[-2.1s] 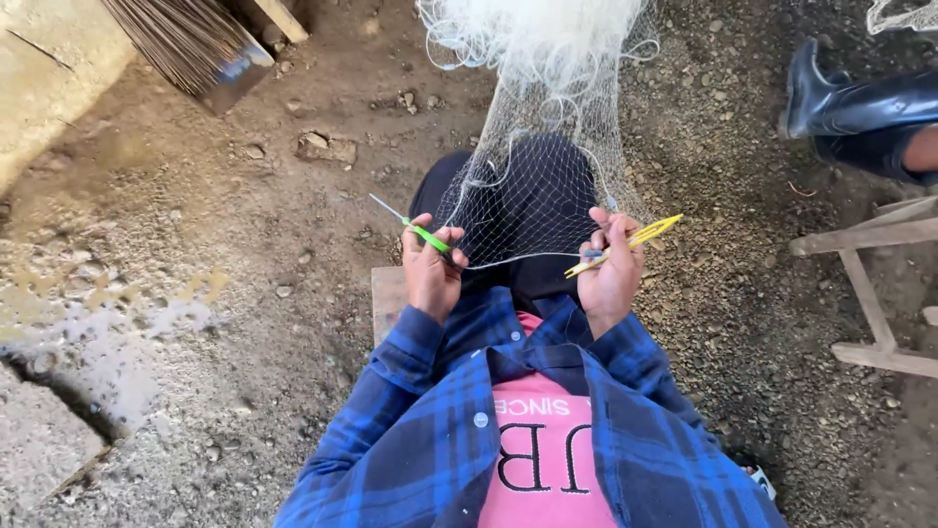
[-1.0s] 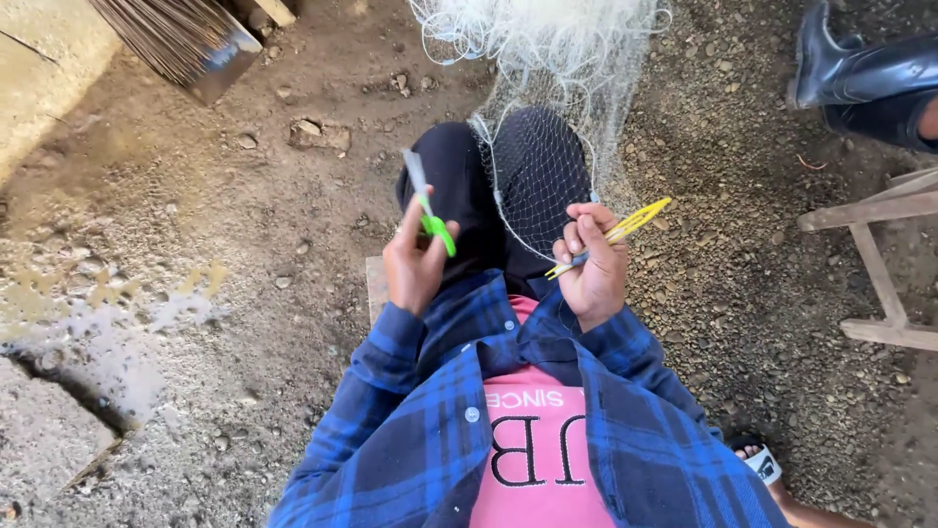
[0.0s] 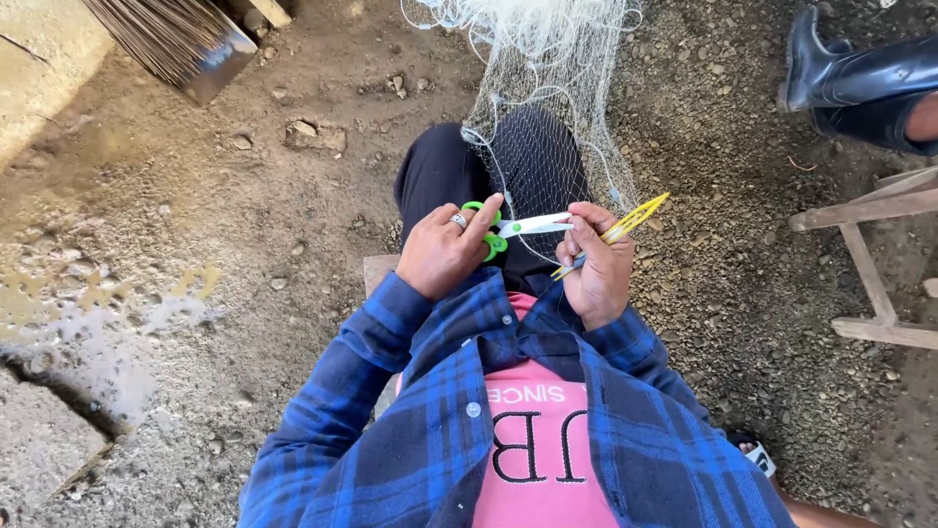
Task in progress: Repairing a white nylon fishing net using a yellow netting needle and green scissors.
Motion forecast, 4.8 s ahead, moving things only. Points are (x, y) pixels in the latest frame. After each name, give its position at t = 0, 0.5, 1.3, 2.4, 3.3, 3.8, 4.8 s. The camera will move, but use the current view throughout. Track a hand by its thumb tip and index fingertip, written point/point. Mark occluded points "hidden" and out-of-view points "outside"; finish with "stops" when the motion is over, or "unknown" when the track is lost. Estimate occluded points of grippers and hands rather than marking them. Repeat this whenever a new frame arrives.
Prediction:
green-handled scissors: (513, 229) (512, 228) (398, 299) stops
yellow netting needle: (611, 236) (611, 237) (621, 231) (623, 216) (534, 242) (529, 254) (541, 260)
white nylon fishing net: (545, 85) (544, 86) (556, 76) (555, 67) (572, 82) (574, 98) (601, 100)
left hand: (486, 230)/(498, 199) (481, 226)/(497, 200) (402, 314)/(389, 298) (635, 221)/(631, 213) (566, 239)/(577, 238) (566, 259)/(572, 251) (576, 265)/(581, 255)
right hand: (573, 218)/(572, 209) (571, 219)/(569, 209) (611, 202)/(604, 188) (591, 204)/(585, 181) (647, 216)/(632, 201) (645, 222)/(611, 211) (624, 216)/(618, 208)

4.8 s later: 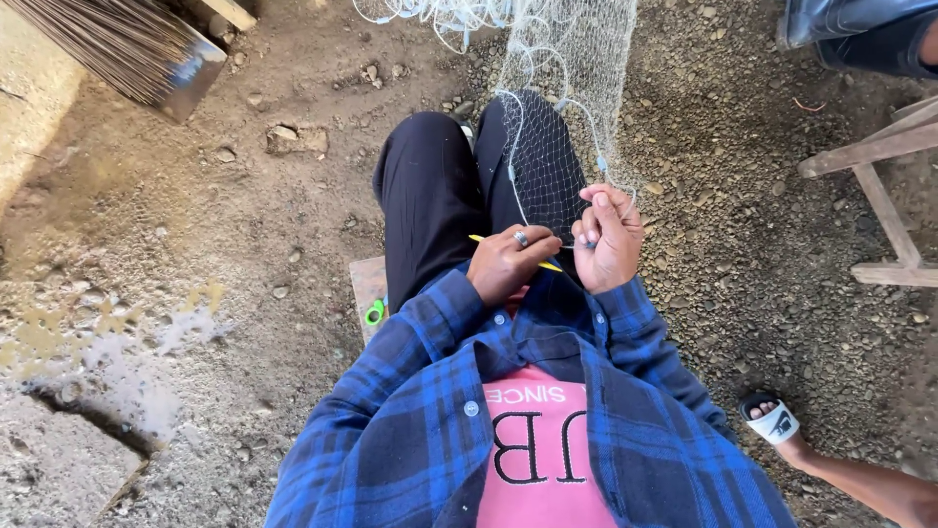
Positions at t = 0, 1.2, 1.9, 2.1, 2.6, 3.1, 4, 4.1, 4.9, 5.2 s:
yellow netting needle: (516, 252) (508, 227) (520, 225) (534, 220) (636, 311) (659, 336) (661, 356) (663, 358) (708, 385) (713, 392)
white nylon fishing net: (560, 73) (579, 72) (571, 71) (566, 71) (576, 68) (563, 71) (537, 75) (537, 78) (544, 69) (547, 69)
left hand: (552, 254)/(557, 242) (528, 220)/(540, 203) (537, 221)/(551, 205) (549, 221)/(571, 203) (657, 330)/(674, 344) (680, 362)/(697, 356) (683, 377)/(706, 388) (683, 379)/(714, 393) (714, 401)/(756, 408) (716, 407)/(757, 413)
right hand: (600, 195)/(592, 187) (592, 207)/(589, 202) (593, 206)/(587, 201) (585, 213)/(580, 207) (604, 201)/(599, 197) (588, 212)/(588, 201) (556, 230)/(568, 195) (558, 228)/(570, 191) (576, 201)/(586, 162) (577, 199)/(589, 158)

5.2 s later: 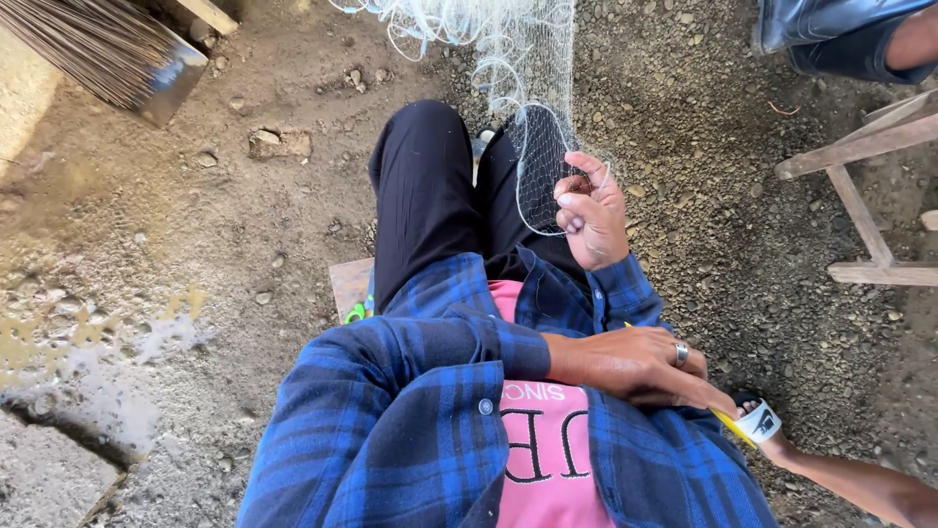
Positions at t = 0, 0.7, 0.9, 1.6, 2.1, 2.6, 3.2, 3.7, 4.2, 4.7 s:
yellow netting needle: (692, 384) (696, 389) (696, 393) (616, 233) (536, 225) (546, 214) (547, 211) (569, 211) (574, 146) (478, 199)
white nylon fishing net: (528, 67) (534, 66) (538, 64) (553, 61) (560, 55) (568, 47) (572, 53) (546, 54) (534, 58) (522, 69)
left hand: (694, 399)/(734, 403) (697, 407)/(738, 408) (699, 411)/(737, 413) (589, 253)/(616, 234) (516, 238)/(536, 226) (516, 223)/(542, 212) (545, 214)/(567, 214) (583, 212)/(585, 199) (544, 156)/(569, 149) (537, 227)/(539, 238)
right hand: (559, 196)/(570, 156) (561, 197)/(571, 157) (559, 203)/(568, 160) (608, 209)/(584, 164) (586, 226)/(585, 165) (584, 224)/(586, 157) (583, 222)/(612, 163) (568, 217)/(628, 163) (568, 227)/(561, 169) (552, 225)/(558, 167)

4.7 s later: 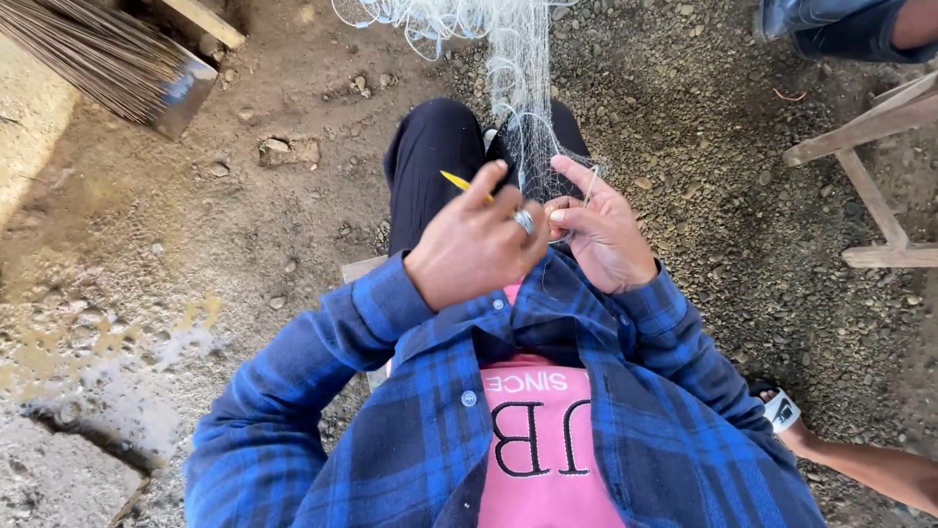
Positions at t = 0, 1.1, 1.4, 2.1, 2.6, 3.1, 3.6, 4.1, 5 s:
yellow netting needle: (478, 194) (433, 298) (446, 286) (448, 290) (472, 293) (476, 303) (453, 269) (545, 323) (570, 307)
white nylon fishing net: (517, 67) (480, 81) (480, 76) (510, 68) (524, 67) (542, 67) (551, 69) (562, 68) (598, 75)
left hand: (537, 219)/(539, 230) (457, 298)/(474, 277) (474, 289)/(496, 272) (470, 293)/(482, 269) (487, 294)/(506, 272) (495, 306)/(515, 290) (465, 273)/(486, 256) (554, 325)/(579, 311) (598, 318)/(631, 311)
right hand: (553, 219)/(557, 162) (505, 229)/(518, 156) (505, 227)/(519, 157) (544, 206)/(553, 159) (586, 186)/(584, 184) (611, 183)/(609, 181) (615, 177)/(612, 172) (605, 212)/(597, 203) (647, 197)/(644, 193)

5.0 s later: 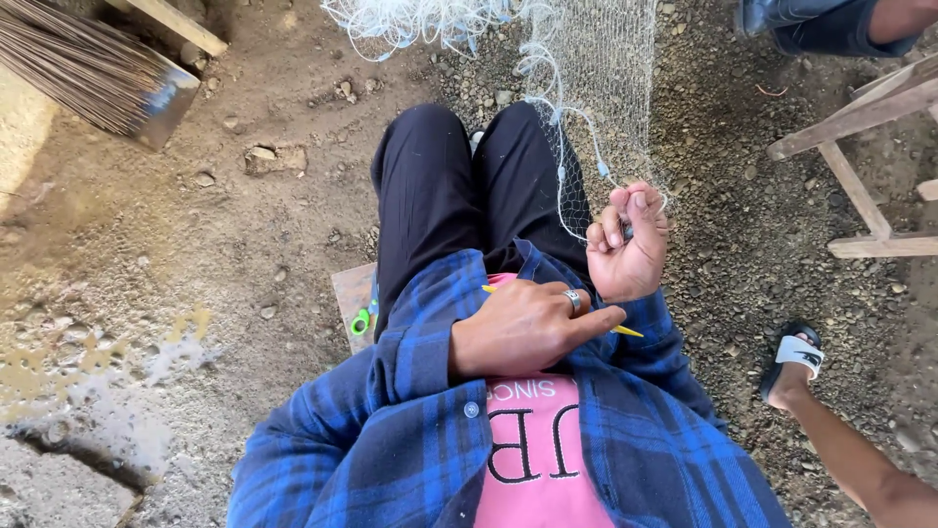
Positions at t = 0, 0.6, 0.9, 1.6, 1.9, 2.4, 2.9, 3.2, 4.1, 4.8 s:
yellow netting needle: (563, 309) (564, 317) (561, 306) (545, 295) (534, 310) (496, 203) (495, 200) (519, 212) (528, 218) (510, 210)
white nylon fishing net: (583, 76) (581, 74) (588, 73) (582, 74) (579, 72) (574, 73) (570, 74) (561, 75) (554, 74) (523, 69)
left hand: (591, 319)/(624, 311) (597, 335)/(622, 322) (592, 319)/(625, 302) (566, 299)/(595, 287) (557, 317)/(581, 307) (507, 197)/(532, 188) (517, 198)/(536, 190) (536, 211)/(558, 202) (528, 221)/(550, 204) (518, 215)/(545, 209)
right hand: (637, 197)/(634, 192) (637, 194)/(631, 191) (648, 195)/(645, 193) (644, 195)/(643, 193) (643, 189)/(639, 188) (644, 191)/(641, 189) (641, 191)/(636, 190) (629, 199)/(624, 198) (616, 203)/(611, 200) (575, 207)/(571, 207)

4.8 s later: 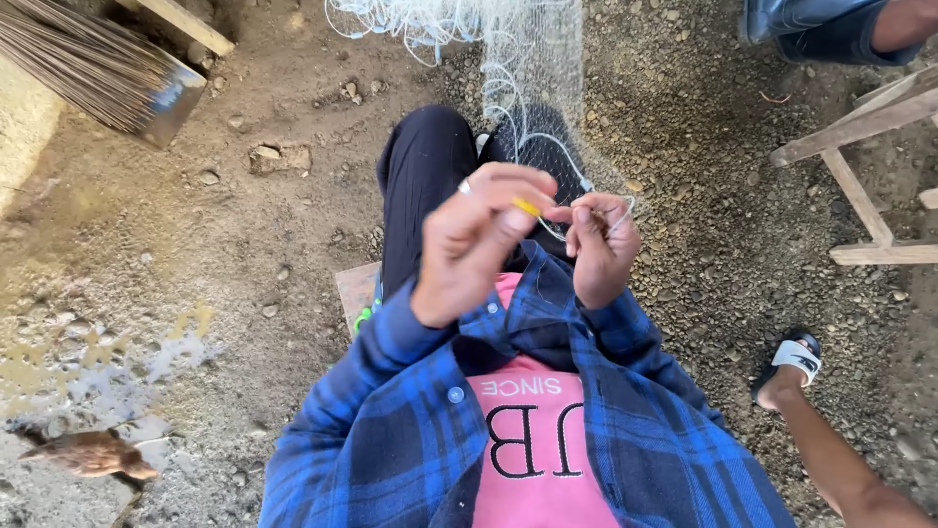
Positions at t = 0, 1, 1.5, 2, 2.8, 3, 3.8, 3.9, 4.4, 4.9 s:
yellow netting needle: (519, 207) (478, 224) (485, 219) (521, 222) (536, 221) (555, 220) (706, 372) (710, 373) (714, 381) (722, 392)
white nylon fishing net: (531, 70) (551, 74) (562, 77) (571, 78) (562, 74) (550, 73) (564, 71) (563, 72) (541, 74) (527, 74)
left hand: (527, 212)/(554, 207) (467, 225)/(492, 213) (483, 223)/(498, 210) (538, 219)/(555, 200) (542, 222)/(566, 201) (560, 225)/(586, 209) (696, 373)/(730, 374) (698, 376)/(733, 376) (706, 387)/(740, 384) (711, 393)/(746, 391)
right hand: (580, 208)/(576, 207) (610, 196)/(607, 198) (615, 195)/(613, 198) (623, 204)/(616, 204) (610, 205)/(605, 203) (595, 212)/(592, 207) (618, 185)/(614, 185) (617, 186)/(614, 187) (590, 205)/(588, 208) (573, 209)/(571, 212)

